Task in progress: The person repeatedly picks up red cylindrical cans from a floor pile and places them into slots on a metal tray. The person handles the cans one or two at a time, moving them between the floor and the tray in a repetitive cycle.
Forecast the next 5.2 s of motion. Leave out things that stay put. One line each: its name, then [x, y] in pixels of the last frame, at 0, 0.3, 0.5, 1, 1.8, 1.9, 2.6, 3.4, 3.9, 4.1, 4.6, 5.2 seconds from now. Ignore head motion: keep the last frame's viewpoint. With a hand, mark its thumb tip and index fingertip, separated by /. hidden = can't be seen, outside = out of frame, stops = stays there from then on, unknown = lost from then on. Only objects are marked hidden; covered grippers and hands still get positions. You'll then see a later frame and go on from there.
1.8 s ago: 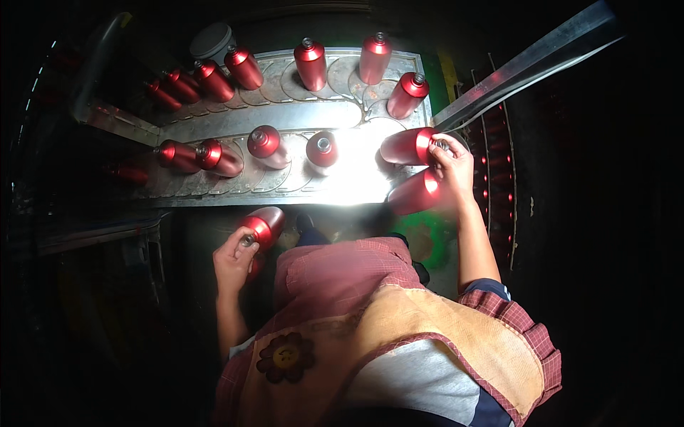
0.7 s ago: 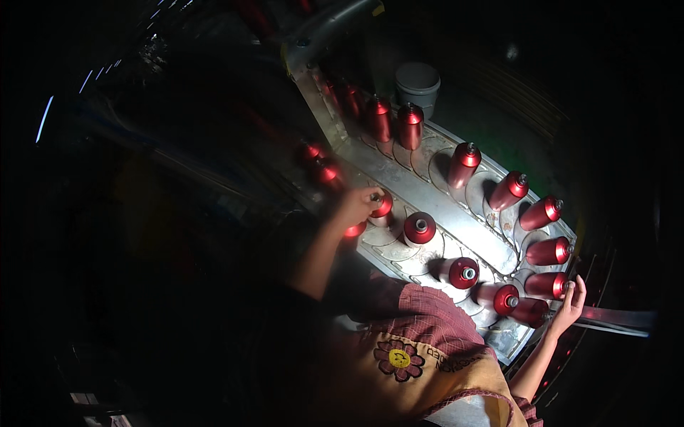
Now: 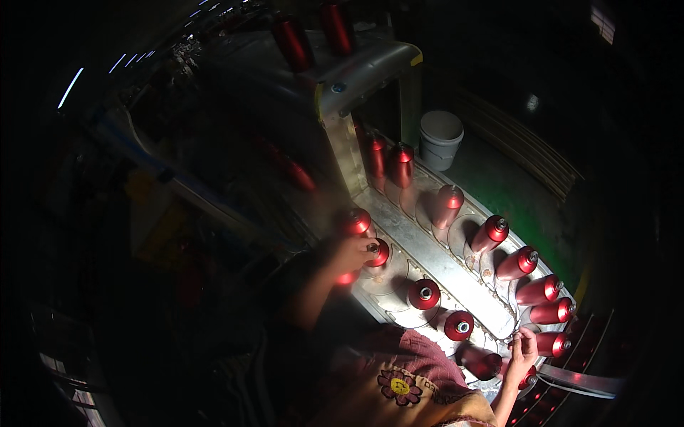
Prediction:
red metal bottle: [375, 254] [394, 247] [463, 322] [463, 322] [463, 322] [463, 322] hidden hidden hidden hidden hidden hidden
red metal bottle: [346, 275] [365, 266] [356, 264] [361, 280] [410, 292] [410, 292] hidden hidden hidden hidden hidden hidden
left hand: [375, 256]/[377, 243] [393, 250]/[398, 236] [378, 232]/[371, 210] [393, 267]/[399, 255] [410, 328]/[416, 325] [414, 343]/[419, 340] [493, 412]/[490, 410] [558, 381]/[552, 380] [571, 348]/[564, 351] [578, 333]/[572, 336] [565, 261]/[562, 264] [576, 212]/[574, 216]
right hand: [516, 335]/[519, 329] [479, 322]/[486, 307] [467, 323]/[476, 303] [488, 347]/[502, 335] [489, 411]/[500, 404] [488, 414]/[499, 407] outside outside [566, 422]/[570, 417] [574, 408]/[578, 403] [618, 309]/[618, 305] [626, 252]/[625, 248]

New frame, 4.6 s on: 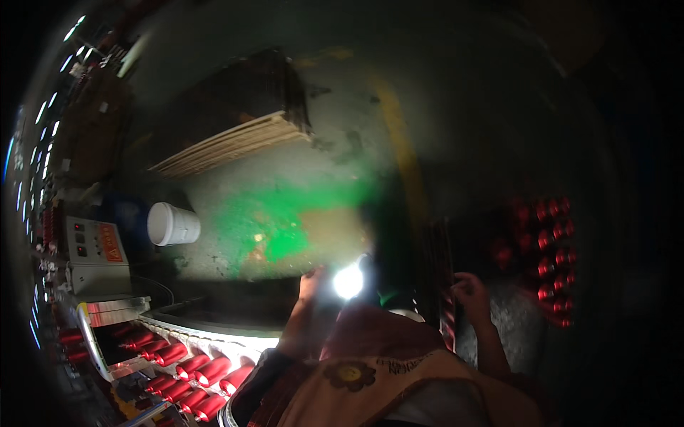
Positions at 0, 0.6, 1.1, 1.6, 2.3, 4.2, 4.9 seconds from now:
red metal bottle: hidden hidden hidden hidden [516, 212] [460, 313] [473, 328]
red metal bottle: hidden hidden hidden hidden [500, 244] [398, 348] [361, 330]
left hand: [323, 270]/[327, 272] [298, 201]/[304, 202] [294, 171]/[301, 171] [305, 222]/[305, 222] [478, 152]/[478, 156] [456, 324]/[443, 329] [439, 357]/[424, 355]
right hand: [457, 294]/[459, 281] [439, 162]/[436, 152] [359, 68]/[353, 64] [300, 78]/[294, 81] [374, 141]/[378, 150] [406, 367]/[419, 365] [332, 342]/[346, 353]

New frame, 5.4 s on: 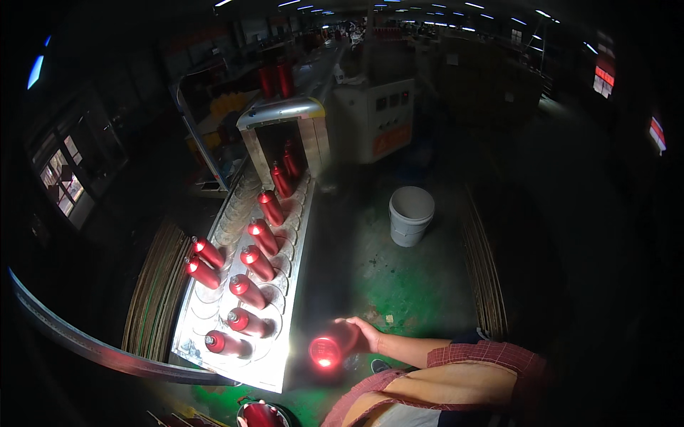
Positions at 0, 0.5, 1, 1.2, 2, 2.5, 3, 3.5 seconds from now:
red metal bottle: [260, 415] [260, 347] [200, 326] [203, 337] [194, 287] hidden hidden hidden
red metal bottle: [333, 345] [368, 298] [267, 185] [228, 218] [271, 252] [267, 216] hidden hidden
left hand: [240, 388]/[248, 379] [251, 288]/[263, 281] [177, 309]/[187, 291] [158, 329]/[162, 317] [201, 282]/[195, 275] [259, 239]/[254, 232] [298, 291]/[296, 286] [379, 389]/[375, 387]
right hand: [347, 321]/[334, 323] [385, 280]/[373, 280] [266, 161]/[264, 152] [218, 208]/[209, 199] [257, 237]/[254, 236] [341, 239]/[339, 235] [374, 275]/[365, 272] [370, 345]/[360, 355]

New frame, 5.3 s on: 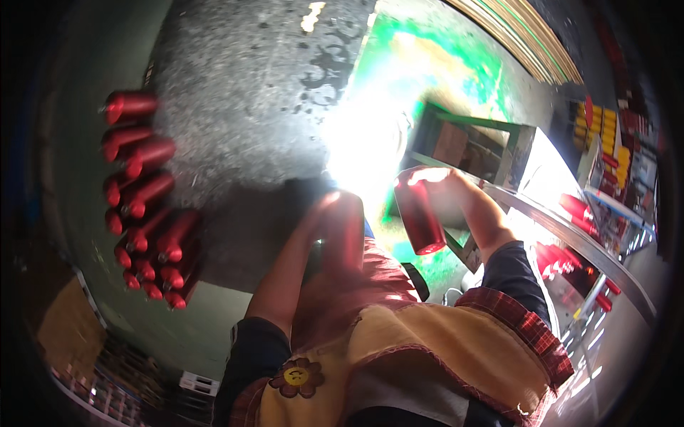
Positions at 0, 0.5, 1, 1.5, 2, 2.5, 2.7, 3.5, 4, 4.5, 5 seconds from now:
red metal bottle: [342, 237] [353, 218] [333, 216] [336, 166] [301, 148] stops
red metal bottle: [419, 213] [425, 214] [401, 165] [374, 103] hidden hidden hidden [332, 97] stops
red metal bottle: hidden hidden hidden [210, 272] [233, 231] [230, 214] [257, 247] [378, 174] [369, 113] [373, 170] [293, 196]
red metal bottle: hidden hidden hidden [220, 204] [247, 167] [254, 130] [258, 158] [445, 154] [449, 129] [455, 131] [383, 75]
left hand: [331, 200]/[342, 195] [368, 186]/[380, 187] [316, 198]/[311, 181] [336, 203]/[331, 196] [248, 221]/[229, 223] [247, 206]/[230, 205] [256, 250]/[237, 249] [369, 144]/[384, 139] [385, 103]/[401, 106] [370, 137]/[391, 141] [309, 193]/[300, 184]
right hand: [409, 185]/[393, 186] [415, 181]/[402, 185] [411, 153]/[399, 136] [354, 136]/[333, 122] [253, 164]/[226, 169] [253, 131]/[234, 132] [259, 146]/[239, 143] [452, 118]/[442, 114] [454, 109]/[448, 107] [463, 105]/[452, 100] [373, 85]/[370, 69]

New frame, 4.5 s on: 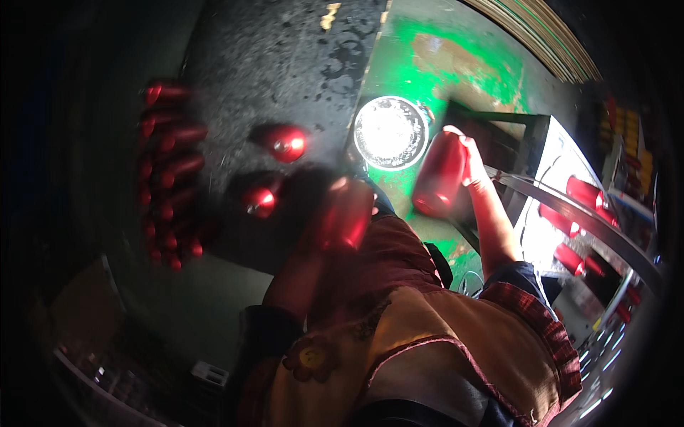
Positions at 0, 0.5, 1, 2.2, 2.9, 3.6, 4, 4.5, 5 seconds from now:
red metal bottle: [260, 200] [260, 200] [260, 200] [575, 344] [653, 259] [653, 240] [652, 251] [652, 251] hidden
red metal bottle: [285, 143] [285, 143] [285, 143] [635, 316] [652, 247] hidden hidden hidden hidden
red metal bottle: [345, 217] [261, 242] [264, 232] [467, 371] [599, 284] [615, 232] [627, 204] hidden hidden
red metal bottle: [440, 174] [342, 112] [314, 123] hidden [630, 256] [640, 222] [644, 230] hidden hidden
left hand: [337, 183]/[363, 186] [270, 244]/[259, 236] [259, 230]/[255, 226] [525, 359]/[534, 349] [632, 257]/[636, 246] [629, 216]/[630, 203] [639, 197]/[637, 187] [549, 357]/[550, 343] outside
right hand: [452, 140]/[439, 132] [334, 123]/[326, 106] [309, 122]/[300, 122] [613, 314]/[616, 298] [641, 232]/[641, 230] [644, 209]/[647, 210] [620, 266]/[623, 265] [612, 259]/[615, 253] [546, 279]/[546, 273]

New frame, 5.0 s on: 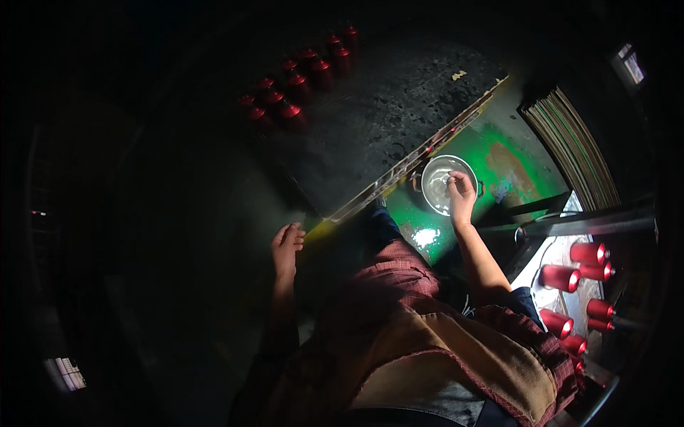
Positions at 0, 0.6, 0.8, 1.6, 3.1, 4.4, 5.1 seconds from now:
red metal bottle: [292, 117] [282, 111] [283, 110] [421, 118] [322, 121] [312, 114] [312, 114]
red metal bottle: [341, 60] [331, 47] [332, 50] [507, 109] [391, 90] [361, 83] [361, 83]
red metal bottle: hidden [287, 96] [287, 96] [287, 96] [287, 96] [311, 93] [414, 108]
red metal bottle: hidden [312, 84] [312, 84] [312, 84] [312, 84] [404, 79] [481, 146]
left hand: [294, 226]/[299, 224] [296, 141]/[287, 122] [297, 138]/[288, 124] [402, 112]/[420, 116] [335, 143]/[332, 131] [285, 87]/[278, 81] [426, 111]/[445, 118]
right hand: [449, 179]/[449, 173] [330, 72]/[322, 58] [331, 74]/[325, 62] [494, 136]/[492, 125] [396, 120]/[390, 104] [424, 58]/[423, 53] [509, 146]/[492, 123]

